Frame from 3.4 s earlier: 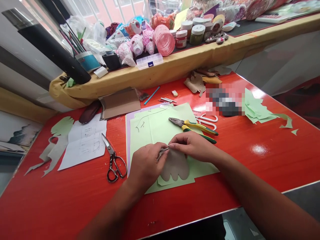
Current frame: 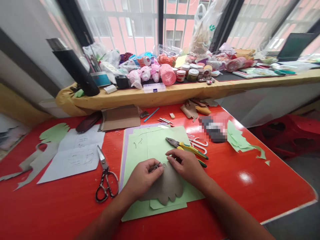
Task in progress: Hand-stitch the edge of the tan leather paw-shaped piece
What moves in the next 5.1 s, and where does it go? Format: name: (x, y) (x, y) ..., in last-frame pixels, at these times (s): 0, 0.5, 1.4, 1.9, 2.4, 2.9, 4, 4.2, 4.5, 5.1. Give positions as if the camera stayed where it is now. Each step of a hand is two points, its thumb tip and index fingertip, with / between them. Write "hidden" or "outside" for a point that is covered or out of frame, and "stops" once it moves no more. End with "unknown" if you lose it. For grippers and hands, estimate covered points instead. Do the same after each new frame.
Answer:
tan leather paw-shaped piece: (165, 186) (172, 191) (178, 182) (176, 178) (167, 188) (162, 181) (159, 176) (159, 173) stops
large black-handled metal scissors: (106, 173) (106, 173) (106, 168) (98, 172) (148, 150) (181, 189) (183, 183) (181, 179) (179, 177) (179, 177)
left hand: (166, 168)/(163, 172) (166, 175)/(166, 177) (168, 177)/(168, 178) (169, 178)/(166, 179) (163, 166)/(161, 169) (162, 162)/(161, 167) (160, 157)/(160, 161) (158, 155)/(160, 159) (157, 154)/(157, 158) (156, 154)/(154, 161)
right hand: (170, 156)/(167, 156) (143, 155)/(144, 157) (101, 188)/(99, 180) (76, 185)/(93, 169) (135, 179)/(142, 141) (191, 222)/(182, 193) (194, 208)/(181, 186) (193, 203)/(180, 183) (192, 198)/(178, 179) (191, 198)/(178, 180)

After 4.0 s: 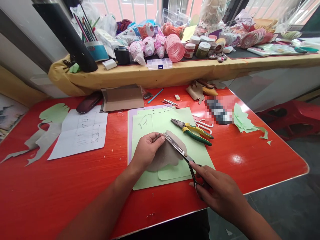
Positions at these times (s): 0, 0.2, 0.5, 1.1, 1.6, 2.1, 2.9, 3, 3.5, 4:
tan leather paw-shaped piece: (166, 153) (165, 150) (164, 149) (164, 151) (164, 152) (164, 154) (173, 152) (168, 153) stops
large black-handled metal scissors: (189, 159) (186, 156) (184, 154) (185, 154) (185, 155) (184, 158) (192, 152) (195, 150) (155, 158) (112, 146)
left hand: (167, 136)/(167, 140) (165, 134)/(166, 138) (164, 132)/(164, 137) (163, 133)/(161, 140) (165, 134)/(161, 141) (164, 134)/(162, 141) (169, 138)/(168, 140) (167, 134)/(164, 131) (156, 139)/(154, 147) (119, 130)/(107, 141)
right hand: (200, 179)/(188, 162) (199, 175)/(187, 159) (197, 172)/(185, 155) (197, 172)/(185, 157) (197, 174)/(186, 157) (197, 176)/(185, 159) (199, 172)/(193, 154) (201, 169)/(196, 151) (165, 180)/(153, 157) (176, 181)/(166, 176)

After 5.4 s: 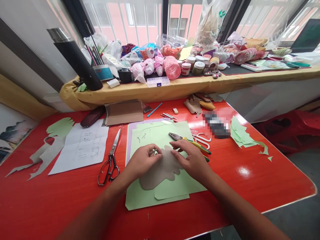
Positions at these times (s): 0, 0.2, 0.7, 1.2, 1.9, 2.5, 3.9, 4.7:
tan leather paw-shaped piece: (161, 169) (161, 169) (157, 172) (155, 164) (162, 159) (163, 160) (156, 167) (158, 169)
thin silver metal needle tool: hidden hidden hidden hidden hidden (167, 115) (160, 150) (159, 149)
left hand: (162, 154)/(161, 155) (160, 156)/(160, 158) (151, 147)/(152, 146) (158, 147)/(160, 153) (159, 152)/(160, 158) (160, 151)/(160, 159) (159, 147)/(158, 148) (159, 148)/(156, 148)
right hand: (173, 150)/(170, 144) (166, 148)/(163, 142) (164, 152)/(161, 150) (161, 147)/(159, 147) (170, 113)/(171, 113) (170, 116)/(171, 116) (163, 155)/(160, 151) (162, 153)/(161, 152)

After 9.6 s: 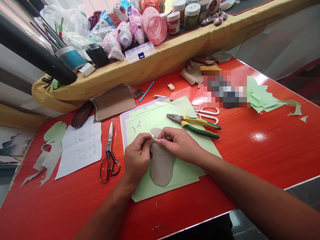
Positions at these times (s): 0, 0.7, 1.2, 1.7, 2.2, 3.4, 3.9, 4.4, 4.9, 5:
tan leather paw-shaped piece: (162, 163) (162, 163) (159, 158) (156, 160) (141, 148) (150, 147) (152, 146) (156, 140) (160, 135) (158, 135)
thin silver metal needle tool: (154, 140) (155, 140) (154, 136) (153, 138) (151, 147) (153, 139) (154, 138) (156, 140) (156, 135) (155, 135)
left hand: (150, 140)/(153, 142) (152, 140)/(154, 143) (148, 134)/(152, 131) (145, 136)/(150, 135) (136, 132)/(141, 134) (150, 137)/(149, 137) (151, 139)/(149, 139) (152, 140)/(152, 141) (155, 139)/(155, 138) (153, 136)/(152, 136)

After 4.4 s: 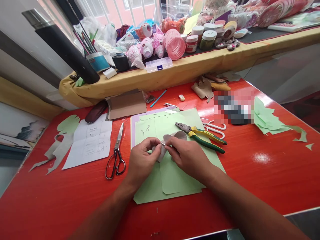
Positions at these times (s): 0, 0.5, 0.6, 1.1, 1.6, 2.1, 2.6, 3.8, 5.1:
tan leather paw-shaped piece: (165, 145) (169, 141) (168, 141) (167, 138) (169, 137) (168, 136) (169, 137) (156, 136) (152, 142)
thin silver metal needle tool: (165, 145) (168, 140) (166, 140) (165, 141) (166, 142) (165, 140) (164, 142) (168, 122) (196, 94)
left hand: (161, 145)/(161, 146) (164, 145)/(164, 143) (163, 141)/(161, 141) (161, 141)/(160, 142) (162, 144)/(163, 144) (160, 140)/(159, 141) (160, 143)/(161, 145) (151, 137)/(148, 139) (144, 133)/(145, 136)
right hand: (167, 147)/(168, 149) (167, 141)/(168, 146) (167, 141)/(167, 145) (166, 146)/(166, 147) (167, 142)/(169, 150) (167, 145)/(168, 147) (165, 144)/(167, 151) (173, 130)/(174, 137) (161, 154)/(160, 129)

